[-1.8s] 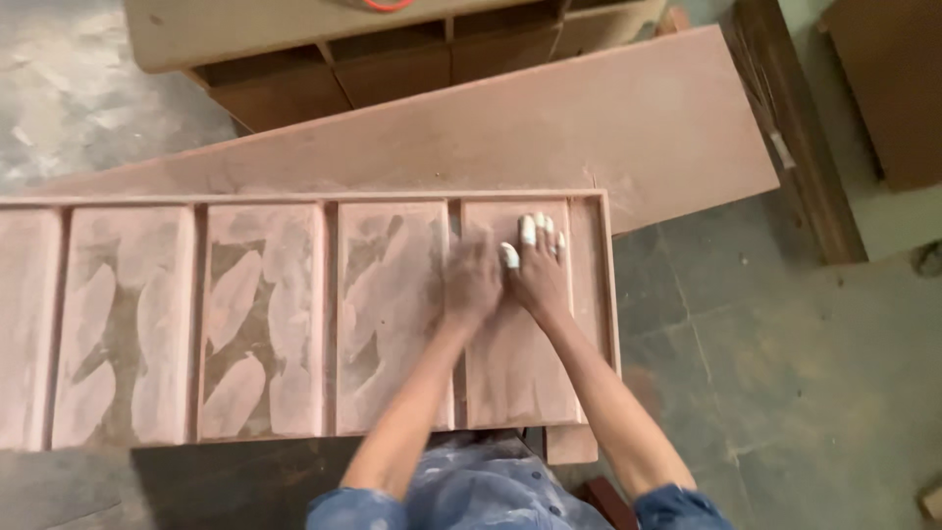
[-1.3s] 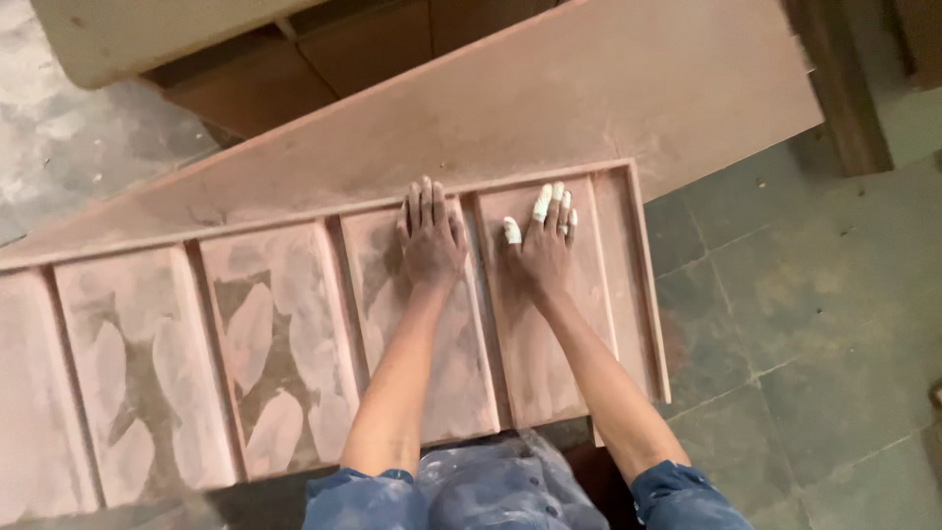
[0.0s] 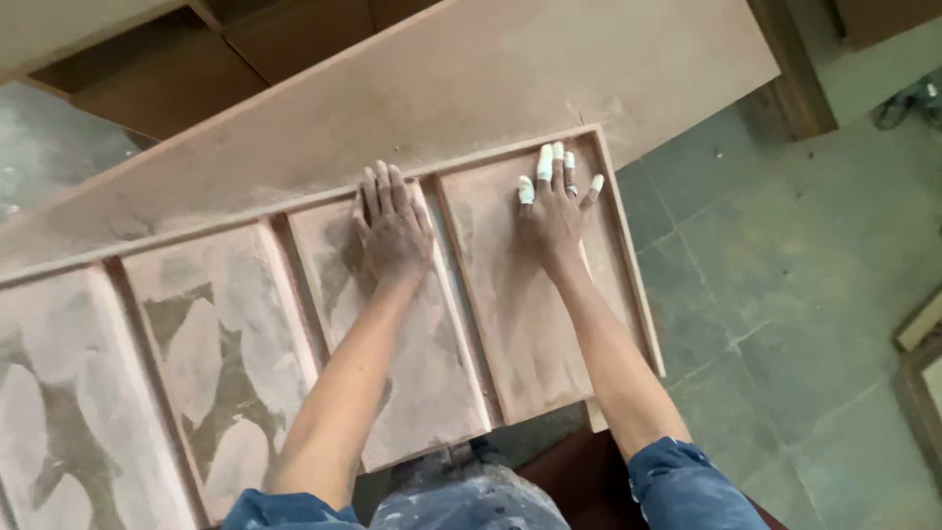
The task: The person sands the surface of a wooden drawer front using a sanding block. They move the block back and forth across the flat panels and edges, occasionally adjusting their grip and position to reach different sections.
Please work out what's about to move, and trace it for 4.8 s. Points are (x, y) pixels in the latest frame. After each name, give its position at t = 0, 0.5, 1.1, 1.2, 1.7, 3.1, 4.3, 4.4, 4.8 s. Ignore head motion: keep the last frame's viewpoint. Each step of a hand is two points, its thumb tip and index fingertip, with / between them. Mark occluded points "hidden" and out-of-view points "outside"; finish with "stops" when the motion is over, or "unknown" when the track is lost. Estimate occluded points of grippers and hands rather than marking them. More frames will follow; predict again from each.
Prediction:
small dark gray sanding block: (555, 165) (522, 168) (491, 183) (545, 161) (512, 155) (479, 248) (516, 305) (519, 313) (524, 333)
left hand: (418, 197)/(392, 168) (420, 193)/(394, 165) (416, 193)/(390, 164) (414, 192)/(388, 164) (412, 186)/(383, 156) (402, 183)/(375, 157) (396, 171)/(370, 142) stops
right hand: (509, 189)/(533, 158) (488, 195)/(503, 173) (477, 204)/(488, 167) (509, 189)/(524, 156) (475, 184)/(498, 149) (449, 291)/(461, 239) (486, 341)/(501, 282) (488, 352)/(506, 289) (490, 368)/(512, 303)

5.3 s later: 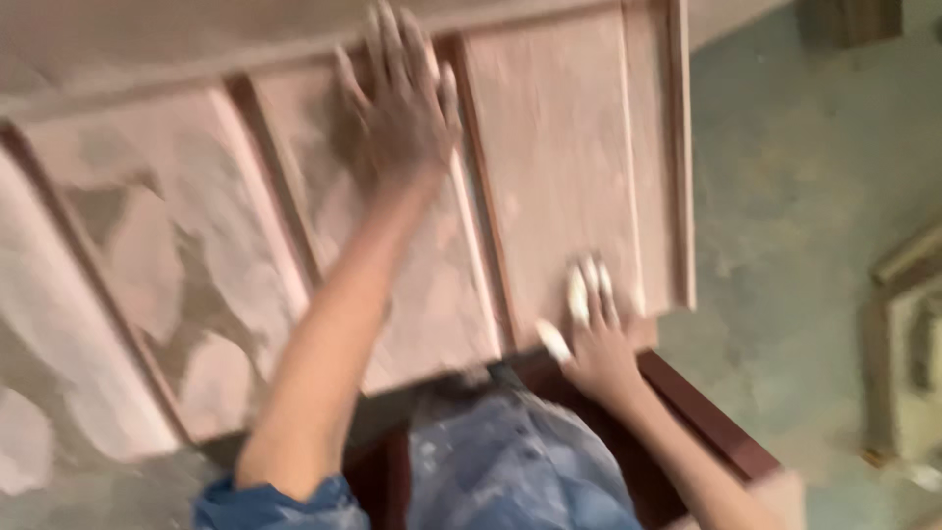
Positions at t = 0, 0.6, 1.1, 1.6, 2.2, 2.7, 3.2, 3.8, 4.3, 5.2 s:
small dark gray sanding block: (589, 277) (655, 282) (659, 166) (660, 184) (630, 223) (631, 224) (655, 165) (653, 87) (675, 84) (632, 185)
left hand: (447, 76)/(409, 21) (479, 82)/(442, 22) (479, 85)/(445, 24) (488, 78)/(457, 18) (486, 93)/(457, 35) (484, 91)/(457, 34) (489, 80)/(465, 18) (475, 95)/(445, 35) (490, 77)/(456, 1) (473, 81)/(443, 15)
right hand: (535, 301)/(576, 238) (591, 307)/(641, 264) (601, 209)/(648, 165) (600, 226)/(649, 186) (578, 266)/(620, 228) (577, 266)/(620, 228) (598, 216)/(648, 173) (579, 169)/(639, 117) (600, 149)/(661, 116) (568, 231)/(625, 199)

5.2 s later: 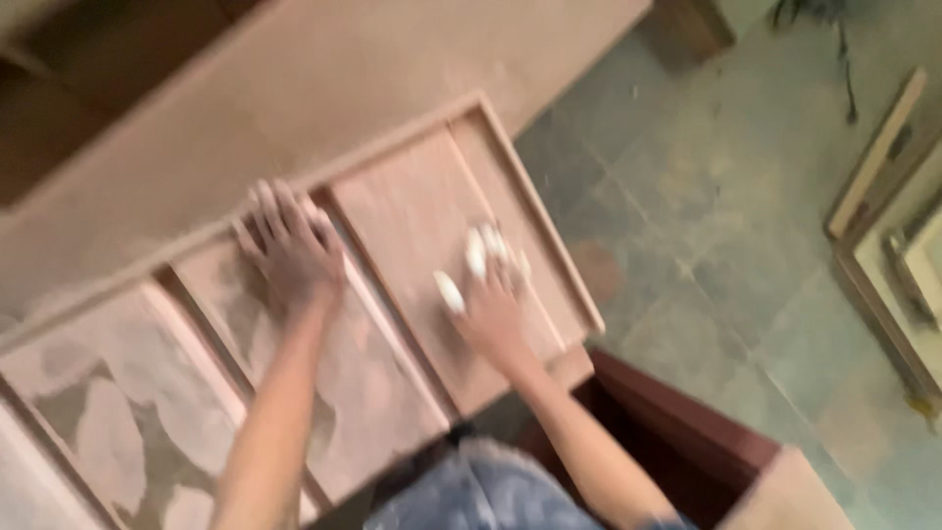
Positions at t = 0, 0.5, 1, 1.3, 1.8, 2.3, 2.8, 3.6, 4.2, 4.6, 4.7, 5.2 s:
small dark gray sanding block: (486, 238) (485, 210) (439, 165) (442, 219) (441, 182) (378, 189) (412, 179) (349, 205) (379, 174) (369, 189) stops
left hand: (323, 221)/(284, 190) (322, 232)/(281, 204) (320, 231)/(276, 200) (318, 237)/(274, 210) (319, 241)/(273, 212) (310, 235)/(271, 209) (319, 239)/(282, 215) (308, 234)/(278, 205) (306, 231)/(279, 205) (308, 229)/(277, 205) (309, 228)/(278, 205) (302, 231)/(273, 210)
right hand: (452, 294)/(488, 250) (443, 269)/(482, 217) (395, 226)/(433, 172) (413, 274)/(439, 216) (403, 237)/(429, 184) (370, 232)/(383, 183) (379, 217)/(401, 174) (356, 246)/(368, 198) (348, 217)/(366, 174) (355, 223)/(365, 184) stops

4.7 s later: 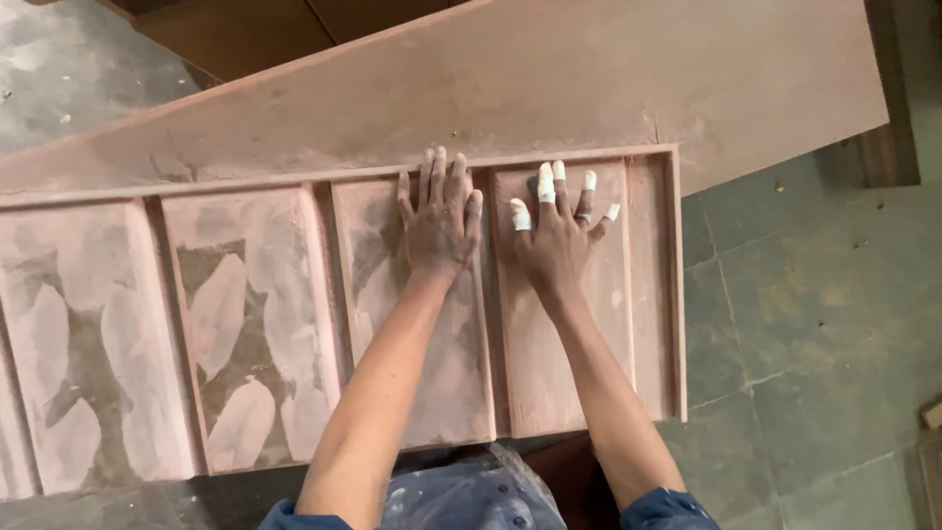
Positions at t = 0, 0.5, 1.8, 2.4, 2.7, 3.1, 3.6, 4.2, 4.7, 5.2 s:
small dark gray sanding block: (549, 183) (550, 178) (516, 206) (507, 177) (511, 178) (507, 189) (504, 175) (509, 179) (512, 207) (511, 207)
right hand: (518, 205)/(546, 170) (514, 206)/(544, 170) (486, 231)/(502, 187) (484, 218)/(502, 183) (490, 213)/(500, 187) (485, 219)/(499, 187) (482, 217)/(495, 180) (480, 219)/(496, 180) (483, 225)/(501, 187) (482, 233)/(502, 195)

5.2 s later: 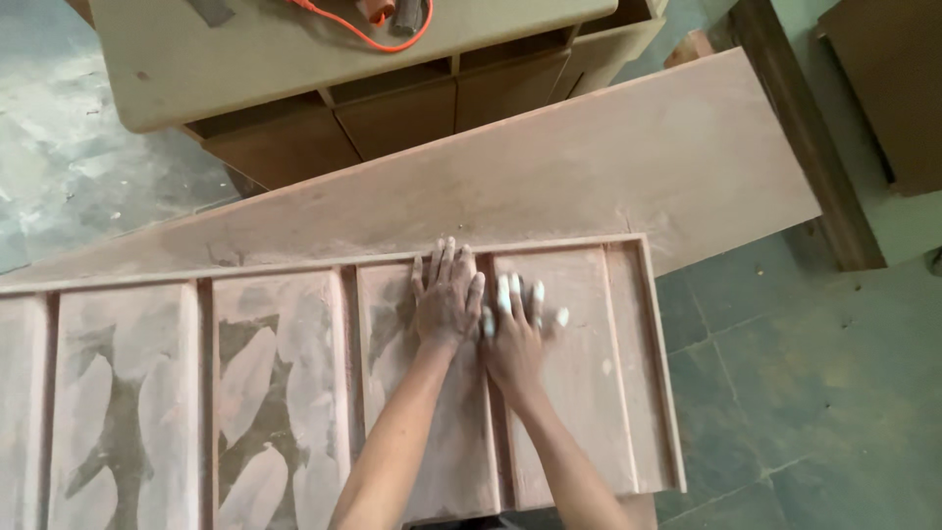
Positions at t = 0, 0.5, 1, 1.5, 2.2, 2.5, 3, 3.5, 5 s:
small dark gray sanding block: (514, 291) (490, 291) (487, 324) (463, 277) (476, 281) (474, 277) (489, 303) (467, 272) (569, 292)
left hand: (480, 278)/(464, 248) (509, 317)/(489, 278) (514, 356)/(498, 317) (511, 290)/(471, 266) (508, 302)/(483, 274) (508, 309)/(494, 275) (508, 327)/(493, 289) (503, 303)/(484, 271) (609, 315)/(586, 276)
right hand: (489, 314)/(505, 282) (570, 360)/(599, 335) (580, 364)/(600, 340) (577, 362)/(596, 335) (578, 360)/(599, 333) (576, 358)/(598, 329) (575, 357)/(595, 329) (574, 357)/(596, 330) (631, 328)/(633, 324)

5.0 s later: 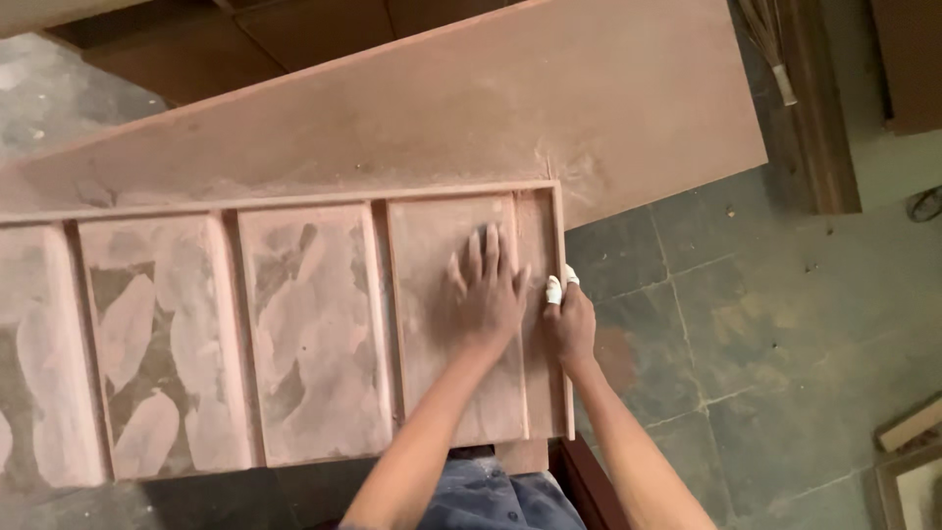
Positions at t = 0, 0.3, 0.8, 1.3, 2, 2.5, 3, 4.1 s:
small dark gray sanding block: (484, 243) (487, 225) (481, 226) (489, 245) (488, 234) (392, 262) (384, 235) hidden
left hand: (527, 266)/(502, 226) (531, 257)/(506, 216) (524, 254)/(500, 212) (534, 276)/(508, 234) (529, 283)/(495, 241) (449, 264)/(398, 237) (444, 254)/(397, 226) (449, 385)/(402, 347)
right hand: (554, 279)/(560, 274) (558, 281)/(564, 295) (556, 284)/(562, 291) (557, 281)/(563, 282) (553, 286)/(558, 286) (547, 280)/(554, 289) (549, 281)/(553, 294) (534, 270)/(539, 281)

